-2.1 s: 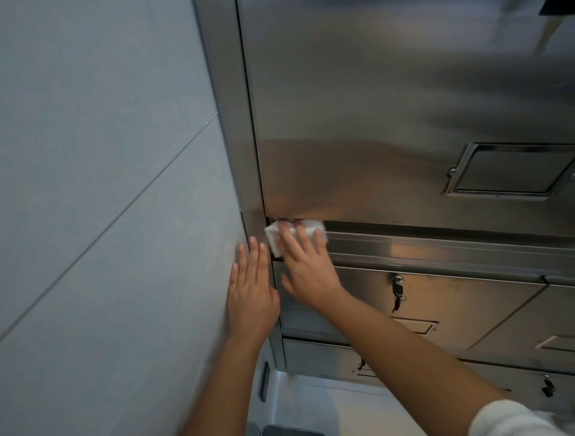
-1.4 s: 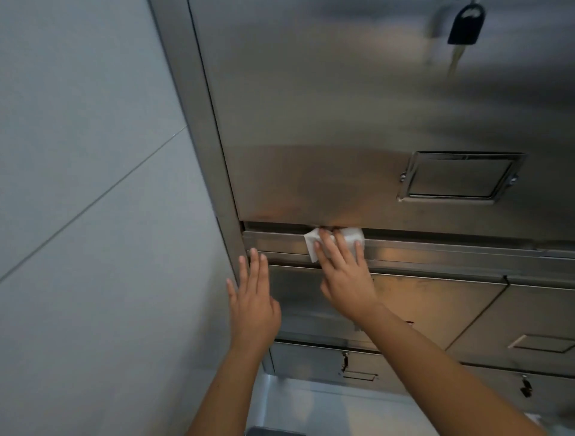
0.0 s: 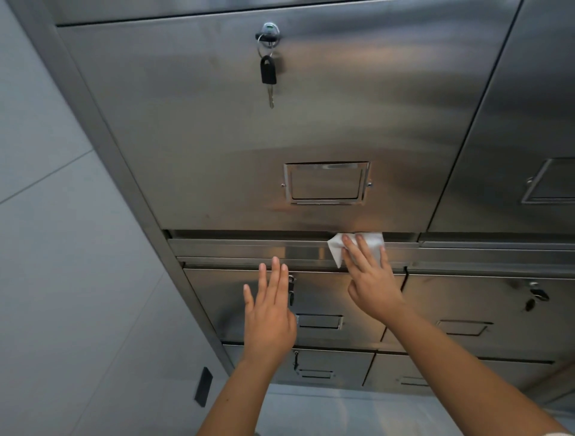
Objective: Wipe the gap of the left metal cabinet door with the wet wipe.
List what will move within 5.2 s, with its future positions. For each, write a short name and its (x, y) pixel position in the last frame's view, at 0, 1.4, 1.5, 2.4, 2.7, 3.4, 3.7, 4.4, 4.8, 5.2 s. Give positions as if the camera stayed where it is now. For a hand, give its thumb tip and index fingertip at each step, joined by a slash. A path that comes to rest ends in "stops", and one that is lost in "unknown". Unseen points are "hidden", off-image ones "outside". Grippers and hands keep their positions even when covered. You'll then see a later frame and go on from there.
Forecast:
white wet wipe: (356, 246) (341, 269) (337, 269) (345, 307) (348, 309) (333, 291) (335, 291) (346, 285) stops
left hand: (283, 299)/(275, 258) (330, 253)/(346, 258) (326, 253)/(335, 265) (358, 305)/(358, 288) (344, 280)/(355, 281) (317, 269)/(313, 280) (331, 280)/(323, 242) (344, 294)/(346, 288) (342, 288)/(338, 274) (340, 289)/(340, 284)
right hand: (360, 291)/(350, 252) (339, 275)/(342, 234) (341, 273)/(334, 260) (346, 285)/(337, 289) (358, 283)/(340, 284) (344, 290)/(346, 292) (342, 289)/(335, 282) (346, 275)/(343, 265) (346, 268)/(336, 263) (344, 268)/(339, 265)

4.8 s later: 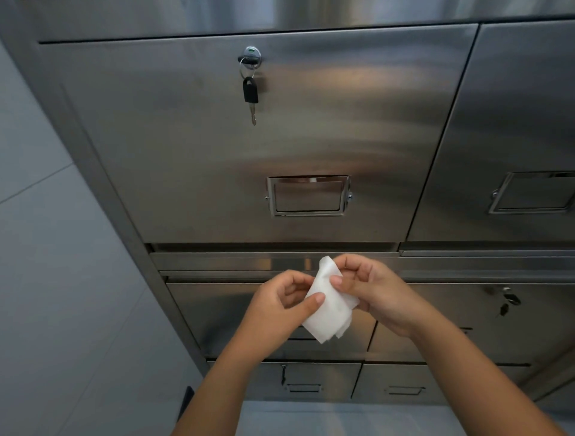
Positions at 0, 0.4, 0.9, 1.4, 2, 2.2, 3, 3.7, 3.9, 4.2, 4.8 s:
white wet wipe: (329, 301) (329, 298) (322, 311) (318, 294) (263, 318) (257, 345) (241, 372) (211, 354) (223, 359) (216, 354) (222, 354)
left hand: (325, 298)/(321, 284) (323, 299)/(323, 294) (318, 290)/(312, 308) (306, 290)/(305, 299) (250, 317)/(251, 323) (238, 343)/(241, 345) (220, 376)/(219, 359) (204, 373)/(202, 353) (200, 378)/(200, 356) (199, 381)/(199, 357) (206, 378)/(203, 360)
right hand: (328, 279)/(319, 274) (326, 279)/(321, 276) (323, 312)/(306, 271) (323, 286)/(320, 276) (267, 317)/(262, 310) (262, 344)/(257, 337) (243, 371)/(238, 370) (220, 372)/(213, 356) (231, 373)/(222, 357) (222, 374)/(212, 357) (230, 373)/(220, 357)

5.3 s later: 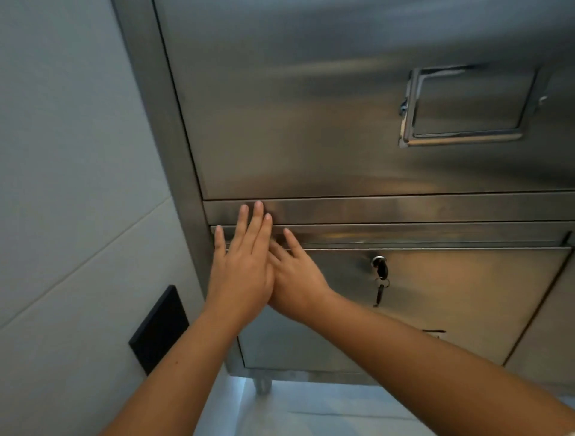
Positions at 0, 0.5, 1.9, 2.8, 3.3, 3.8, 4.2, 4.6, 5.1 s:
white wet wipe: (293, 249) (341, 254) (469, 253) (483, 253) (495, 253) (490, 254) (505, 251) (544, 251) outside
left hand: (263, 252)/(260, 216) (321, 260)/(327, 210) (406, 274)/(393, 231) (427, 296)/(448, 244) (465, 291)/(454, 240) (479, 289)/(453, 242) (509, 297)/(503, 241) (535, 305)/(531, 245) outside
right hand: (265, 290)/(256, 246) (357, 311)/(348, 263) (462, 299)/(461, 250) (477, 310)/(477, 255) (485, 296)/(483, 252) (479, 294)/(479, 252) (505, 296)/(502, 251) (559, 295)/(545, 251) outside

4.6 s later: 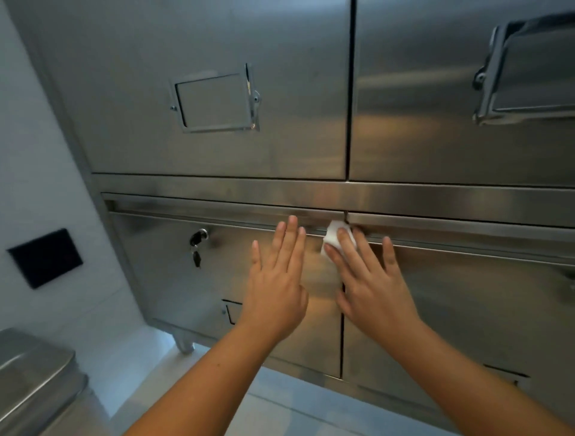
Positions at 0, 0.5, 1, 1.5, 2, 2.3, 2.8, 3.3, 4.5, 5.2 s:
white wet wipe: (337, 238) (432, 251) (437, 251) (437, 251) (431, 251) (514, 263) outside outside outside outside
left hand: (294, 280)/(299, 225) (364, 272)/(368, 214) (370, 277)/(367, 213) (383, 274)/(370, 217) (385, 278)/(371, 219) (424, 287)/(405, 227) outside outside outside (567, 300)/(548, 235)
right hand: (343, 281)/(338, 239) (426, 303)/(437, 252) (405, 301)/(429, 243) (388, 291)/(423, 243) (400, 297)/(421, 245) (485, 312)/(507, 262) outside outside outside outside

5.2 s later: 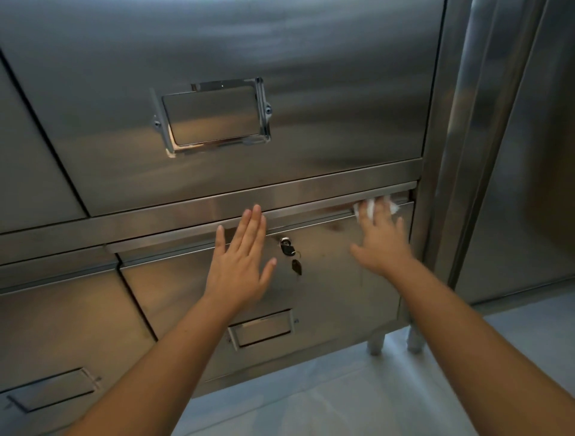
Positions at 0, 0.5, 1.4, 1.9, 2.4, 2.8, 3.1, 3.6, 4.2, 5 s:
white wet wipe: (375, 209) (334, 218) (205, 248) (159, 261) (223, 245) (229, 251) (234, 254) (214, 207) outside hidden
left hand: (274, 256)/(260, 217) (265, 264)/(253, 216) (146, 292)/(124, 246) (128, 296)/(115, 246) (163, 301)/(126, 246) (180, 296)/(153, 245) (188, 320)/(174, 257) (165, 257)/(172, 194) outside unknown
right hand: (348, 241)/(360, 197) (330, 253)/(329, 204) (192, 284)/(197, 234) (161, 300)/(151, 247) (210, 288)/(213, 230) (230, 305)/(223, 250) (245, 321)/(235, 265) (220, 264)/(208, 206) outside unknown

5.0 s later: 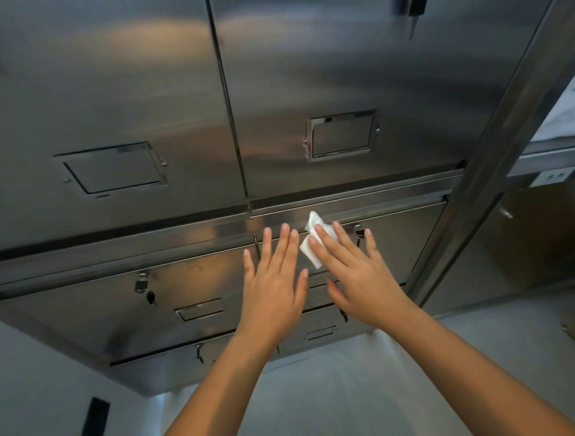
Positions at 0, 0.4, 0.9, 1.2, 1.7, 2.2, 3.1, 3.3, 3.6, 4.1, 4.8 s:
white wet wipe: (316, 238) (282, 259) (283, 254) (306, 256) (335, 267) (303, 311) outside outside outside outside outside
left hand: (304, 267)/(292, 230) (280, 281)/(268, 231) (282, 265)/(280, 243) (297, 263)/(297, 262) (335, 270)/(333, 267) (304, 321)/(292, 304) outside outside outside outside outside
right hand: (331, 275)/(313, 235) (304, 292)/(274, 259) (313, 281)/(273, 260) (330, 276)/(298, 255) (337, 270)/(317, 256) (311, 310)/(287, 302) outside outside outside outside outside

